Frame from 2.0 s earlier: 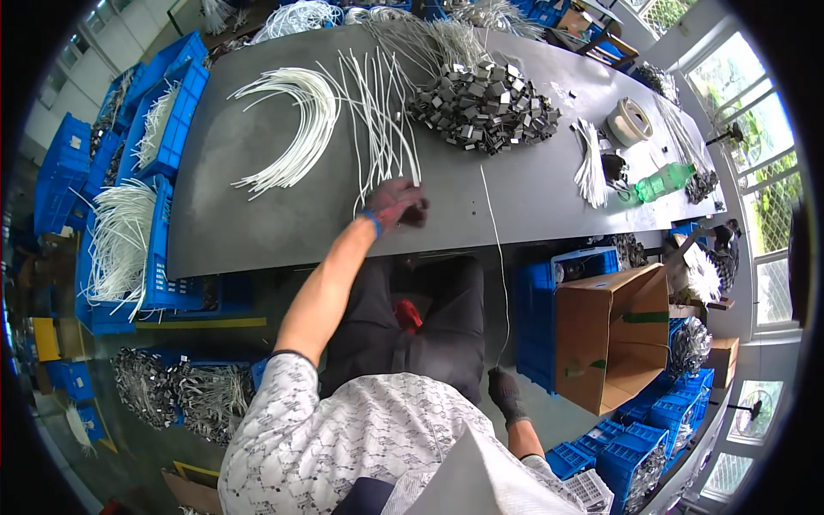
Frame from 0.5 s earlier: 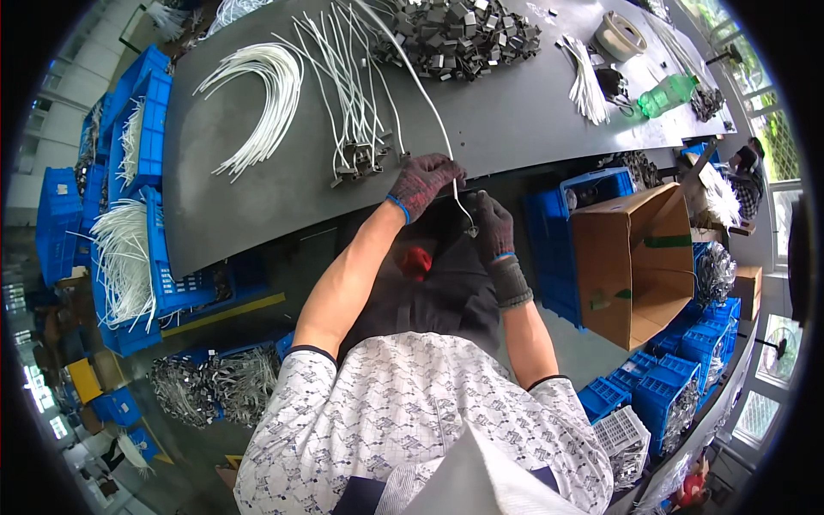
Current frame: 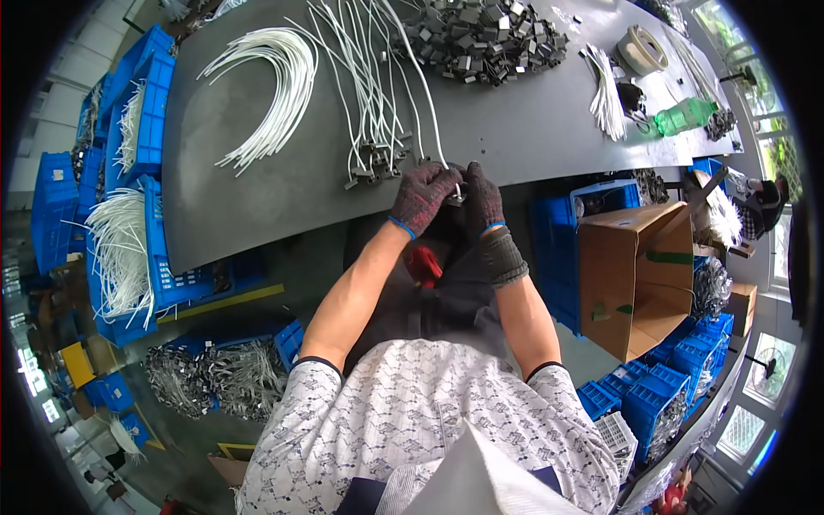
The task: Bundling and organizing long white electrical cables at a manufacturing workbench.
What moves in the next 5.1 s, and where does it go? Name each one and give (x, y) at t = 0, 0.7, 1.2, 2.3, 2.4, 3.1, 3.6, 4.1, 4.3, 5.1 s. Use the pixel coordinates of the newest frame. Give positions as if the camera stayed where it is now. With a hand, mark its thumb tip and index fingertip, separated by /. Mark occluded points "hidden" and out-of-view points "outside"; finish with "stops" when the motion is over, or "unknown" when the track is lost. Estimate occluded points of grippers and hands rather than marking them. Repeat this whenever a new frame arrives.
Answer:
white cable sleeve: (415, 62) (408, 77) (408, 77) hidden hidden hidden hidden hidden hidden hidden
thin wire with black block end: (444, 165) (425, 139) (425, 139) hidden hidden hidden hidden hidden hidden hidden
white cable sleeve: hidden hidden (311, 63) (265, 66) (289, 68) (415, 50) (362, 58) (417, 81) (404, 70) (409, 76)
thin wire with black block end: hidden hidden (502, 108) (475, 185) (483, 186) (469, 202) (455, 196) (468, 181) (452, 163) (427, 132)
left hand: (456, 172)/(460, 175) (262, 167)/(258, 167) (281, 177)/(281, 177) (406, 72)/(412, 77) (426, 87)/(429, 90) (471, 156)/(476, 166) (432, 145)/(442, 147) (482, 200)/(482, 197) (458, 177)/(456, 178) (287, 146)/(283, 146)
right hand: (455, 181)/(462, 169) (465, 63)/(481, 62) (501, 186)/(505, 181) (521, 303)/(520, 303) (518, 301)/(518, 301) (487, 228)/(487, 222) (482, 233)/(470, 224) (485, 191)/(471, 180) (475, 167)/(458, 166) (463, 108)/(466, 93)

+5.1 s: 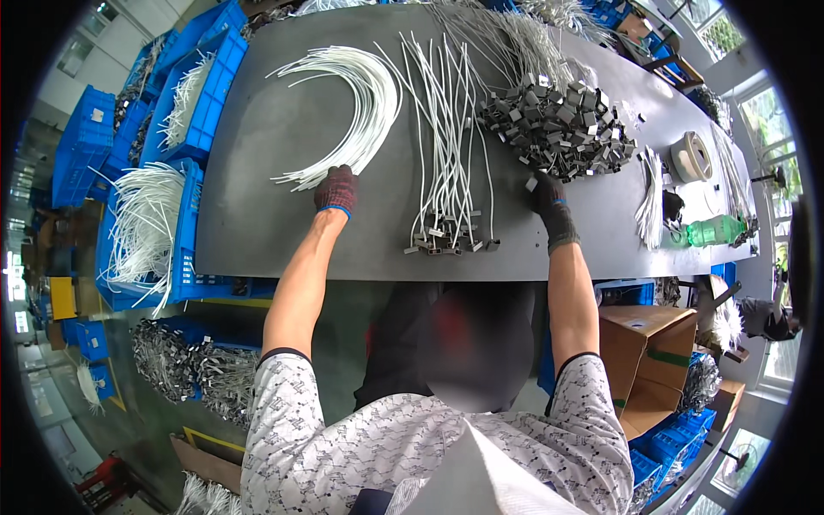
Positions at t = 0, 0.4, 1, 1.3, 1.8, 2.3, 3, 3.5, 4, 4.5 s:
white cable sleeve: hidden (394, 91) (408, 99) (482, 96) (465, 82) (434, 83) (396, 91) (394, 81) (479, 131) (499, 145)
thin wire with black block end: hidden (566, 191) (554, 253) (518, 249) (515, 260) (510, 258) (508, 275) (500, 283) (513, 269) (501, 246)
left hand: (350, 181)/(344, 179) (350, 187)/(346, 182) (477, 225)/(476, 218) (530, 206)/(530, 208) (521, 194)/(519, 197) (488, 198)/(497, 199) (469, 194)/(468, 194) (461, 175)/(461, 179) (528, 254)/(529, 257) (517, 277)/(508, 277)
right hand: (524, 191)/(531, 177) (548, 300)/(549, 293) (529, 374)/(529, 366) (535, 354)/(534, 347) (534, 373)/(534, 368) (530, 366)/(527, 358) (544, 370)/(545, 369) (532, 393)/(529, 390) (545, 317)/(526, 319) (522, 273)/(501, 262)

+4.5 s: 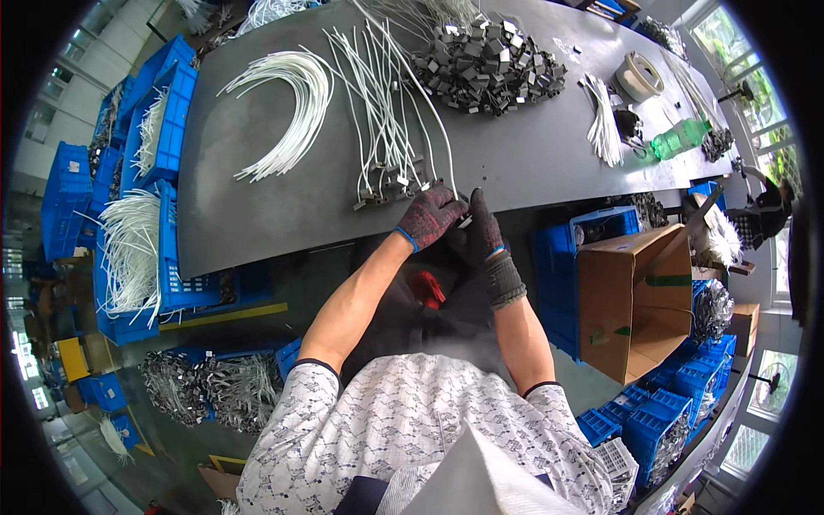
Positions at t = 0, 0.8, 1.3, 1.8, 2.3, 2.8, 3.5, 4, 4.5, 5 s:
thin wire with black block end: (455, 191) (445, 162) (445, 162) hidden hidden hidden hidden hidden hidden hidden
white cable sleeve: hidden hidden (309, 98) (344, 109) (332, 57) (441, 73) (448, 103) (411, 106) stops
thin wire with black block end: hidden hidden (522, 127) (532, 227) (495, 215) (510, 243) (482, 200) (433, 154) stops
thin wire with black block end: hidden hidden hidden hidden hidden hidden hidden hidden (506, 130) (487, 132)
left hand: (464, 205)/(457, 209) (280, 179)/(277, 181) (319, 198)/(318, 200) (430, 169)/(433, 169) (447, 101)/(456, 108) (498, 187)/(499, 192) (489, 214)/(485, 216) (282, 174)/(274, 177) (292, 197)/(292, 201) (342, 201)/(348, 201)
right hand: (468, 201)/(449, 198) (497, 108)/(515, 99) (524, 163)/(534, 169) (524, 345)/(521, 346) (524, 329)/(522, 328) (519, 315)/(518, 312) (505, 199)/(482, 199) (503, 134)/(522, 126) (493, 163)/(496, 162) (475, 182)/(478, 175)

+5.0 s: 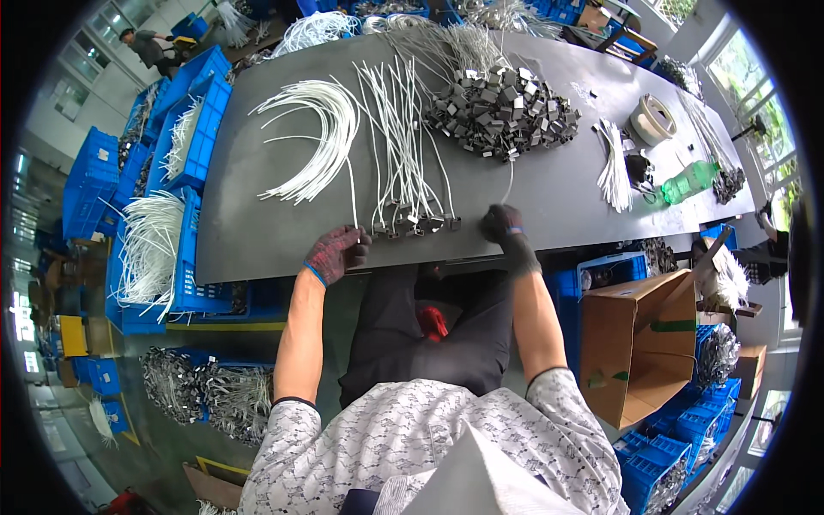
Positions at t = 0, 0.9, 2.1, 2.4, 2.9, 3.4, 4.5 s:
white cable sleeve: (332, 142) (355, 92) (451, 162) (444, 145) (450, 147) (450, 147) hidden
thin wire with black block end: (511, 174) (498, 246) (494, 259) (478, 240) (465, 198) (465, 198) hidden
left hand: (363, 228)/(368, 229) (466, 141)/(469, 146) (500, 283)/(500, 280) (481, 261)/(482, 261) (323, 181)/(316, 176) (338, 203)/(338, 208) (361, 193)/(361, 196)
right hand: (494, 222)/(498, 216) (532, 359)/(531, 359) (516, 274)/(492, 277) (499, 244)/(475, 248) (514, 168)/(533, 156) (513, 156)/(533, 153) (530, 373)/(531, 374)

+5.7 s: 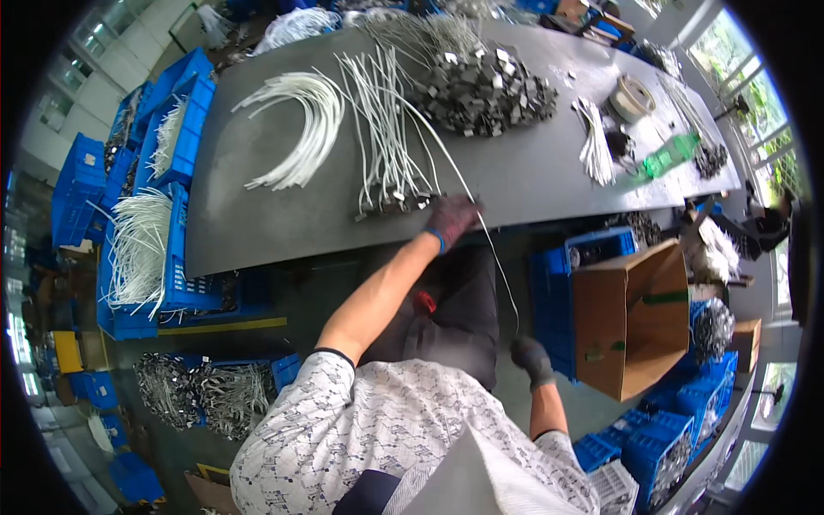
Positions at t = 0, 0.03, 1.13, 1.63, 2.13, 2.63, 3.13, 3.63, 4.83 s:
thin wire with black block end: (497, 264) (494, 257) (486, 254) (436, 194) (433, 177) (433, 177) hidden hidden hidden
white cable sleeve: hidden hidden hidden hidden hidden (326, 111) (316, 111) (325, 98) (421, 137)
thin wire with black block end: hidden hidden hidden hidden hidden (493, 153) (499, 224) (469, 232) (463, 227)
left hand: (480, 207)/(477, 211) (474, 199)/(474, 204) (477, 201)/(481, 209) (435, 179)/(438, 184) (297, 192)/(290, 192) (310, 188)/(307, 187) (420, 171)/(422, 169) (414, 129)/(413, 128) (466, 212)/(472, 216)
right hand: (511, 344)/(510, 341) (511, 339)/(509, 336) (503, 268)/(489, 273) (478, 190)/(473, 189) (478, 128)/(485, 125) (513, 250)/(511, 248) (505, 340)/(504, 341) (510, 347)/(509, 345) (477, 234)/(467, 226)

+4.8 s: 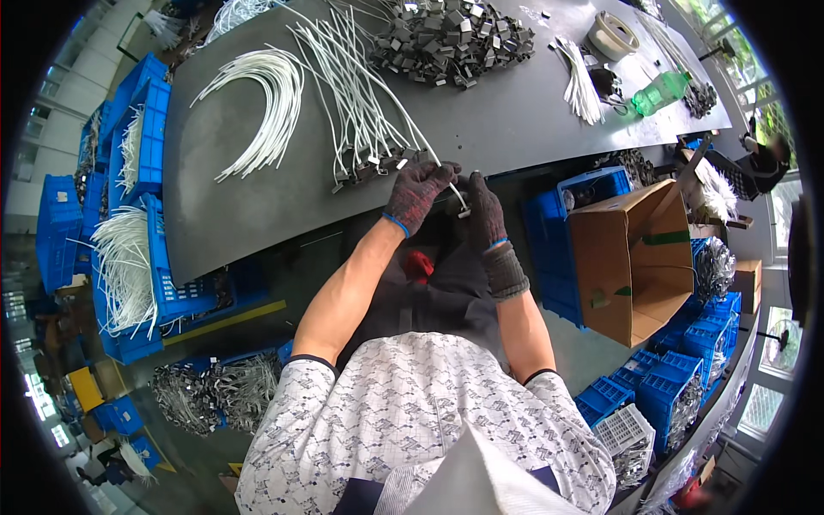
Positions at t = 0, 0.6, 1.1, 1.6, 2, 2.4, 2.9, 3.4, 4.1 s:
bundle of white sleeved cables with black ends: (357, 103) (357, 103) (369, 100) (343, 112) (354, 103) (351, 118) (355, 118) (313, 156) (282, 215)
thin wire with black block end: (451, 184) (417, 135) hidden hidden hidden hidden hidden hidden hidden
left hand: (451, 168)/(459, 171) (355, 112)/(338, 118) (384, 91)/(337, 85) (342, 108)/(330, 111) (356, 99)/(358, 104) (366, 111)/(351, 120) (369, 115)/(358, 118) (330, 159)/(328, 168) (302, 256)/(301, 258)
right hand: (466, 191)/(455, 183) (485, 130)/(489, 127) (484, 132)/(486, 129) (479, 130)/(481, 126) (484, 131)/(486, 128) (480, 128)/(483, 125) (479, 127)/(481, 124) (478, 128)/(480, 127) (368, 84)/(359, 98)

